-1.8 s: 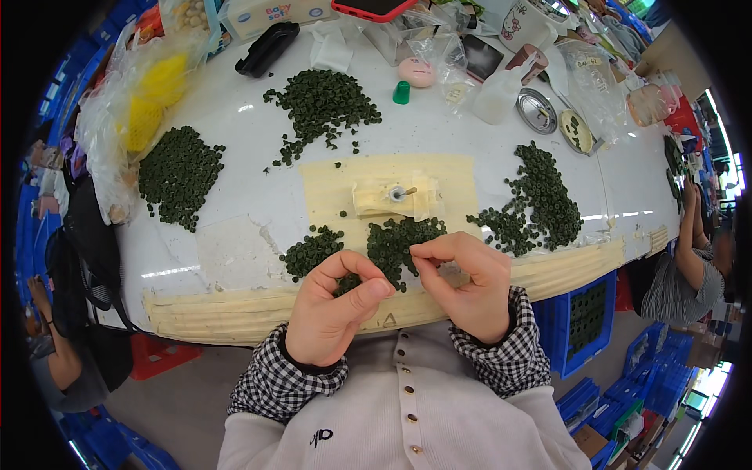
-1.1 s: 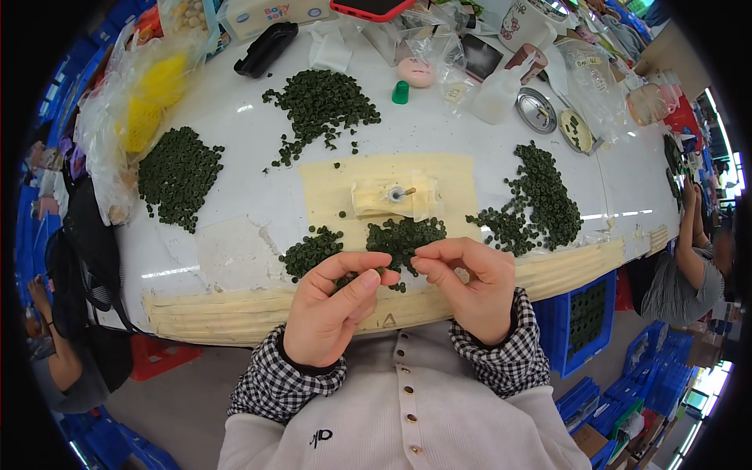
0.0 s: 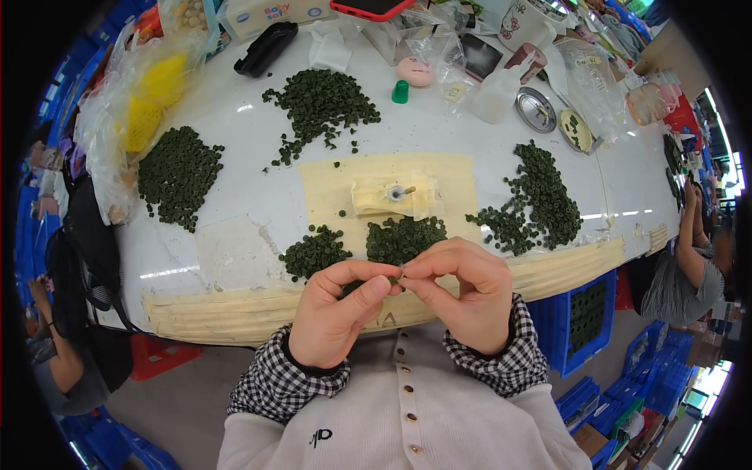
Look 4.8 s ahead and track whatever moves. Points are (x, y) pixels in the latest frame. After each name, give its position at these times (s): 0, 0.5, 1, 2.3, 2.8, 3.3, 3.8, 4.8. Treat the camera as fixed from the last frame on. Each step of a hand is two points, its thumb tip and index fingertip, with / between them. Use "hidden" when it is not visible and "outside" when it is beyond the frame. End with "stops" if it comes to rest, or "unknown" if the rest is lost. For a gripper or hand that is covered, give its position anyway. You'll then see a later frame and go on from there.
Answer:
handful of small dark green discs: (350, 288) (351, 287) (361, 290) (302, 299) (333, 307) (344, 313) (344, 303) (345, 282)
left hand: (377, 281)/(390, 271) (377, 277)/(391, 270) (392, 286)/(402, 278) (300, 263)/(322, 268) (323, 265)/(355, 272) (357, 280)/(383, 259) (370, 269)/(389, 263) (371, 276)/(388, 254)
right hand: (415, 278)/(412, 268) (409, 279)/(405, 267) (412, 297)/(412, 282) (420, 271)/(424, 261) (413, 270)/(417, 261) (428, 265)/(423, 256) (422, 271)/(414, 255) (420, 281)/(415, 267)

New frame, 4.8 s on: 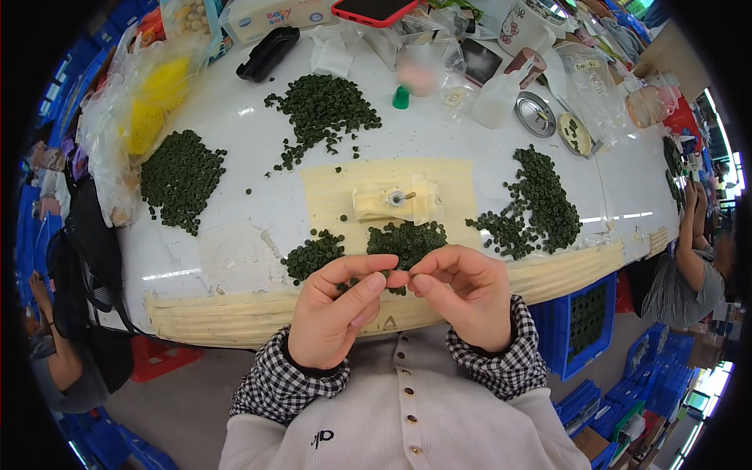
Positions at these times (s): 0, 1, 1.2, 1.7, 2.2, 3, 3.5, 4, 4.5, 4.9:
handful of small dark green discs: (345, 286) (342, 287) (342, 290) (349, 294) (354, 293) (347, 300) (349, 304) (350, 297) (346, 294) (355, 300)
small dark green disc: (410, 277) (403, 275) (405, 277) (405, 275) (401, 282) (403, 285) (406, 289) (399, 291) (395, 282) (404, 301)
left hand: (371, 279)/(388, 258) (373, 281)/(383, 260) (374, 281)/(383, 261) (387, 287)/(394, 270) (386, 291)/(396, 273) (394, 297)/(393, 284) (393, 298)/(398, 282) (391, 296)/(387, 287) (388, 289)/(383, 281) (394, 303)/(398, 296)
right hand: (420, 284)/(415, 271) (415, 279)/(420, 272) (416, 277)/(420, 270) (416, 278)/(419, 270) (414, 281)/(419, 275) (414, 289)/(418, 278) (416, 292)/(417, 279) (413, 297)/(413, 284) (408, 292)/(408, 282) (410, 304)/(414, 292)

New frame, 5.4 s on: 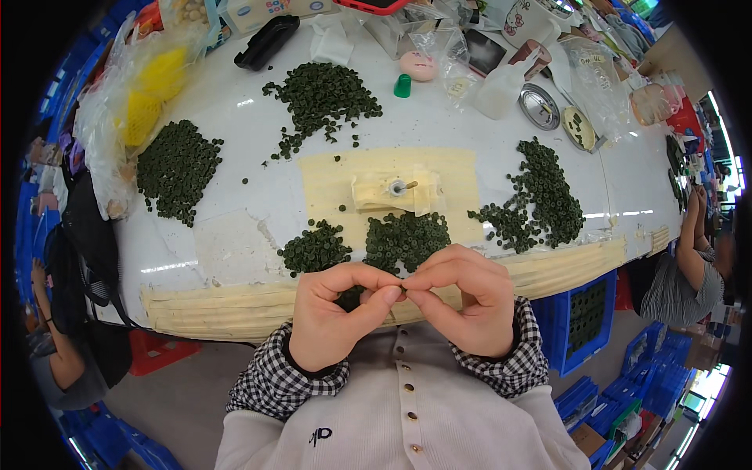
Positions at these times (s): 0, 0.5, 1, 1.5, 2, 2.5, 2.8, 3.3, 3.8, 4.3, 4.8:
handful of small dark green discs: (349, 298) (342, 293) (293, 285) (318, 297) (338, 299) (351, 309) (350, 305) (350, 298) stops
small dark green disc: hidden hidden hidden hidden hidden (420, 264) (421, 271) (405, 279) (395, 283) (404, 281) (402, 280)
left hand: (392, 292)/(396, 286) (377, 283)/(380, 279) (287, 250)/(303, 233) (317, 252)/(339, 259) (339, 259)/(364, 271) (360, 262)/(394, 260) (361, 266)/(385, 259) (373, 268)/(394, 268) (386, 276)/(399, 273) (391, 285)/(400, 273) (391, 288)/(399, 278)
right hand: (415, 293)/(412, 280) (413, 283)/(410, 270) (415, 264)/(417, 254) (427, 263)/(423, 254) (427, 260)/(428, 253) (429, 271)/(428, 259) (428, 279)/(422, 265) (420, 283)/(418, 273) (414, 289)/(412, 280) (416, 286)/(419, 275) (418, 283)/(419, 274)

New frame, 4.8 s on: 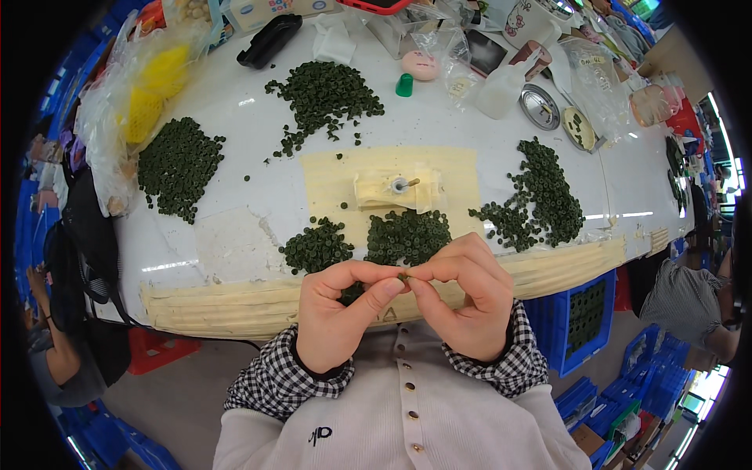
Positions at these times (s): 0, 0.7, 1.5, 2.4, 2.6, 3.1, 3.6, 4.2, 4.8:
handful of small dark green discs: (350, 294) (362, 291) (352, 297) (309, 298) (303, 294) (337, 306) (344, 276) stops
small dark green disc: (403, 277) (409, 298) (405, 288) hidden hidden hidden hidden hidden hidden
small dark green disc: hidden hidden hidden hidden hidden hidden (420, 246) (413, 269) (413, 263)
left hand: (392, 285)/(400, 275) (397, 294)/(405, 290) (396, 295)/(401, 288) (311, 259)/(328, 261) (300, 255)/(322, 249) (337, 259)/(369, 262) (364, 275)/(379, 266) (375, 277)/(389, 260) (391, 276)/(392, 257)
right hand: (419, 281)/(420, 271) (419, 299)/(419, 284) (418, 290)/(414, 278) (426, 263)/(429, 256) (419, 255)/(422, 246) (425, 252)/(427, 245) (429, 255)/(430, 241) (427, 272)/(429, 264) (427, 267)/(430, 260)

